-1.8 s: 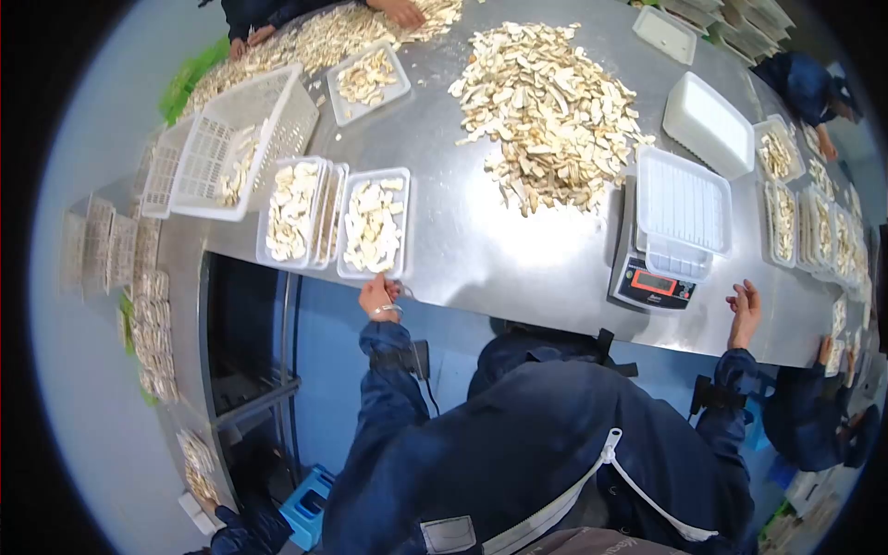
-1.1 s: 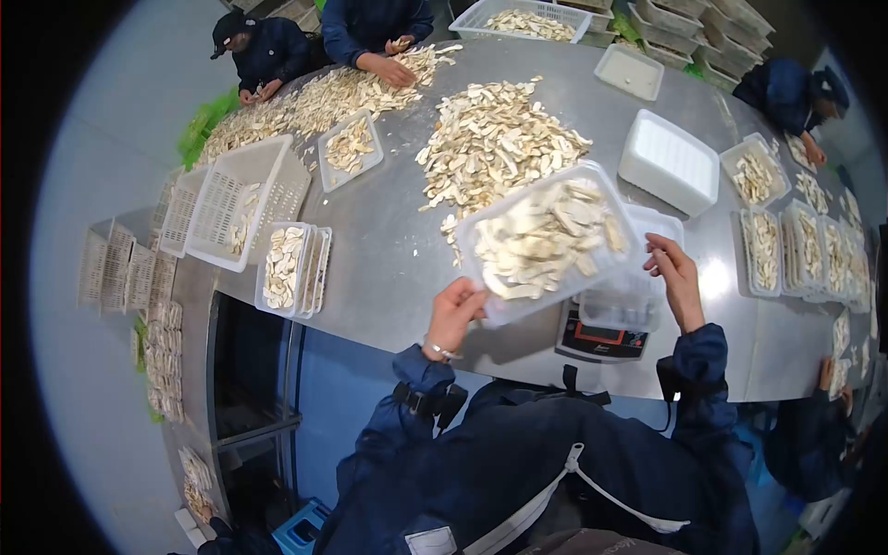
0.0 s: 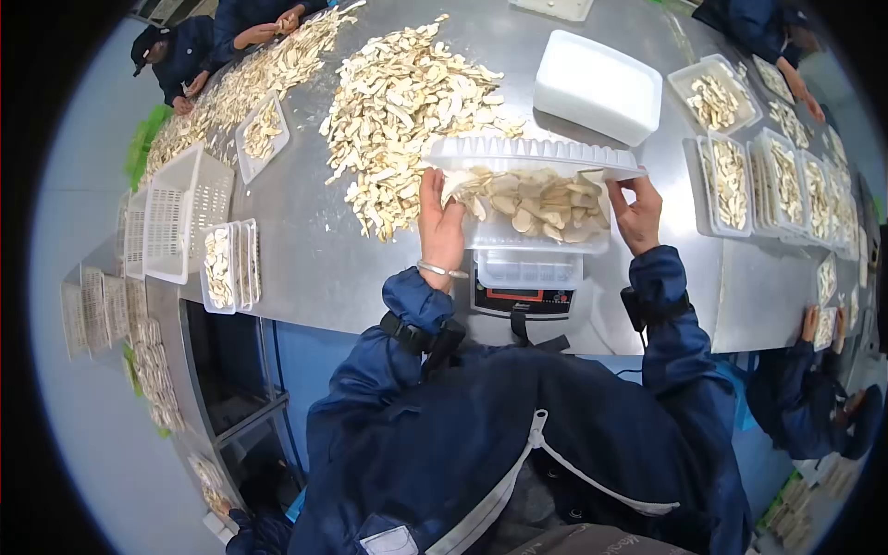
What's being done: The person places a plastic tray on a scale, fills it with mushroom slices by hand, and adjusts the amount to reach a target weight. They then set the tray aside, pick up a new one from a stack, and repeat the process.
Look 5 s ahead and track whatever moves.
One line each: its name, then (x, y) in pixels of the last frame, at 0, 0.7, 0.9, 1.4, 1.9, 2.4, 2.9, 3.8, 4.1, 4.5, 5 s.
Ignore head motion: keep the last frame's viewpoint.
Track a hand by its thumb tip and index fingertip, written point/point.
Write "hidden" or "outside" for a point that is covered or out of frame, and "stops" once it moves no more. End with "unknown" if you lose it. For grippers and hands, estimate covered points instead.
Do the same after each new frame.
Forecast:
clear plastic tray: (533, 164) (609, 76) stops
clear plastic tray: (536, 215) (536, 198) (533, 196) (466, 197) (493, 216) (521, 230) stops
clear plastic tray: (529, 266) (529, 266) (529, 266) (540, 240) (674, 188) (529, 218) (518, 216) (538, 221) stops
handful of mushroom slices: hidden hidden hidden hidden hidden hidden hidden hidden hidden (392, 183) (366, 184)
left hand: (459, 204)/(435, 167) (465, 229)/(460, 216) (463, 227)/(461, 215) (397, 251)/(396, 245) (424, 253)/(426, 249) (435, 251)/(434, 240) (322, 210)/(303, 193) (347, 97)/(338, 88) (360, 107)/(359, 87) (366, 183)/(368, 142) (344, 182)/(340, 148)
right hand: (611, 181)/(616, 167) (672, 112)/(665, 119) (658, 179)/(653, 171) (576, 225)/(588, 208) (719, 186)/(723, 180) (549, 171)/(544, 166) (489, 218)/(480, 200) (394, 282)/(435, 247) (396, 224)/(441, 194) (370, 190)/(393, 152) (352, 198)/(356, 158)

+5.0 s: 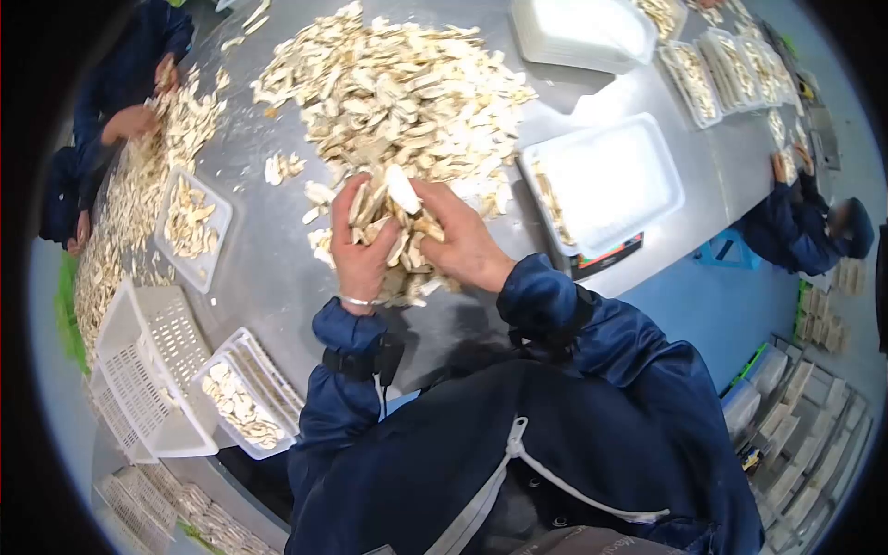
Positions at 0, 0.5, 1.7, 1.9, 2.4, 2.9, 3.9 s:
handful of mushroom slices: (393, 212) (598, 155) (604, 175) stops
small handful of mushroom slices: hidden hidden (386, 223) (356, 226) (619, 166) (618, 172) hidden
left hand: (395, 222)/(365, 179) (632, 180)/(631, 137) (405, 228)/(397, 212) (366, 226)/(357, 215) (659, 192)/(663, 169) (413, 277)/(392, 265) (597, 224)/(596, 207)
right hand: (428, 239)/(407, 183) (655, 181)/(646, 137) (665, 287)/(656, 271) (659, 294)/(650, 280) (680, 277)/(670, 266) (680, 269)/(670, 260) (701, 204)/(700, 184)

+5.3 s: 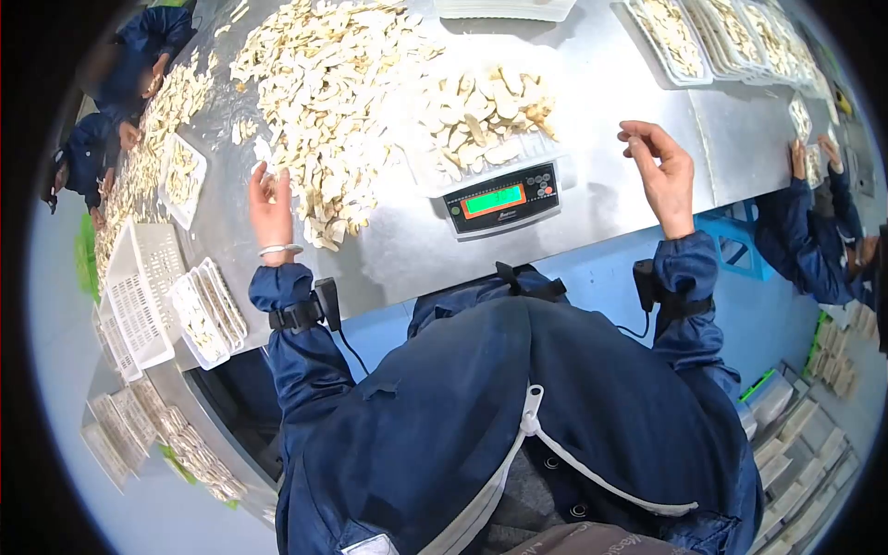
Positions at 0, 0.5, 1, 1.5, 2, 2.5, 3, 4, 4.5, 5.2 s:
clear plastic tray: hidden hidden hidden hidden hidden hidden hidden (471, 130) (542, 111) (687, 33)
clear plastic tray: (486, 119) (494, 117) (491, 117) (491, 117) (491, 117) (493, 116) (493, 123) (474, 123) (535, 108) (689, 30)
handful of mushroom slices: (486, 117) (486, 117) (486, 117) (486, 117) (486, 117) (503, 108) (506, 120) (474, 124) (538, 107) (687, 28)
left hand: (281, 173)/(271, 166) (467, 136)/(469, 107) (332, 166)/(307, 145) (413, 208)/(409, 204) (412, 178)/(407, 161) (499, 128)/(488, 90) (482, 147)/(476, 109) (403, 167)/(375, 145) (448, 135)/(426, 112) (525, 103)/(500, 85)
right hand: (632, 139)/(623, 127) (568, 138)/(565, 132) (602, 158)/(598, 148) (609, 165)/(603, 160) (596, 156)/(592, 151) (579, 109)/(576, 102) (580, 124)/(579, 118) (566, 109)/(556, 107) (626, 119)/(624, 115) (702, 77)/(702, 78)

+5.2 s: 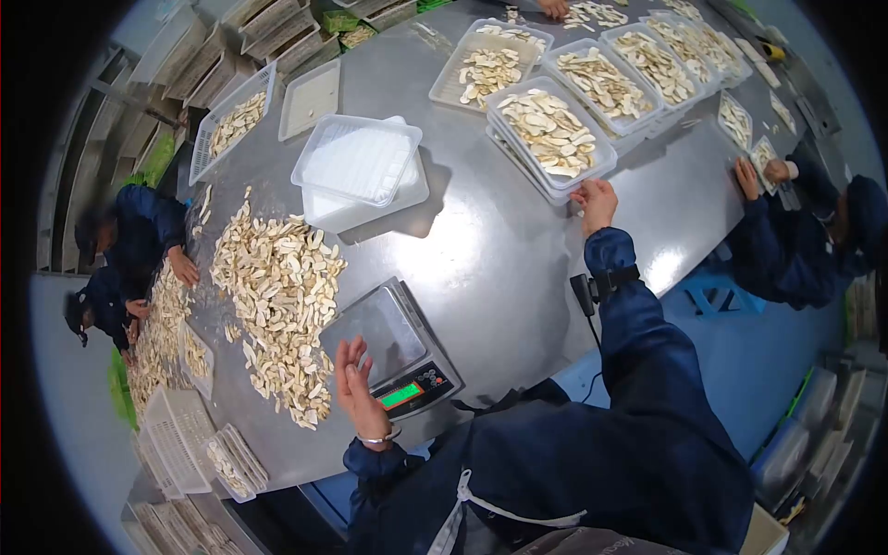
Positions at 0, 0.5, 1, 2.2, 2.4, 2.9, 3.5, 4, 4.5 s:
clear plastic tray: (357, 158) (357, 158) (348, 193) (362, 344) (368, 343) (390, 371) stops
clear plastic tray: hidden hidden (326, 181) (309, 199) (284, 205) (311, 363) (223, 471) (213, 449) (190, 251)
left hand: (348, 366)/(343, 341) (359, 363)/(356, 342) (340, 412)/(339, 392) (387, 416)/(369, 400) (387, 412)/(377, 397) (378, 417)/(369, 405) (259, 453)/(256, 430) (253, 464)/(251, 451) (267, 457)/(256, 449)
right hand: (583, 180)/(584, 180) (517, 185)/(510, 174) (371, 249)/(358, 250) (341, 174)/(345, 167) (329, 156)/(332, 152) (378, 369)/(367, 368) (265, 445)/(251, 449) (262, 455)/(257, 431) (231, 234)/(218, 219)

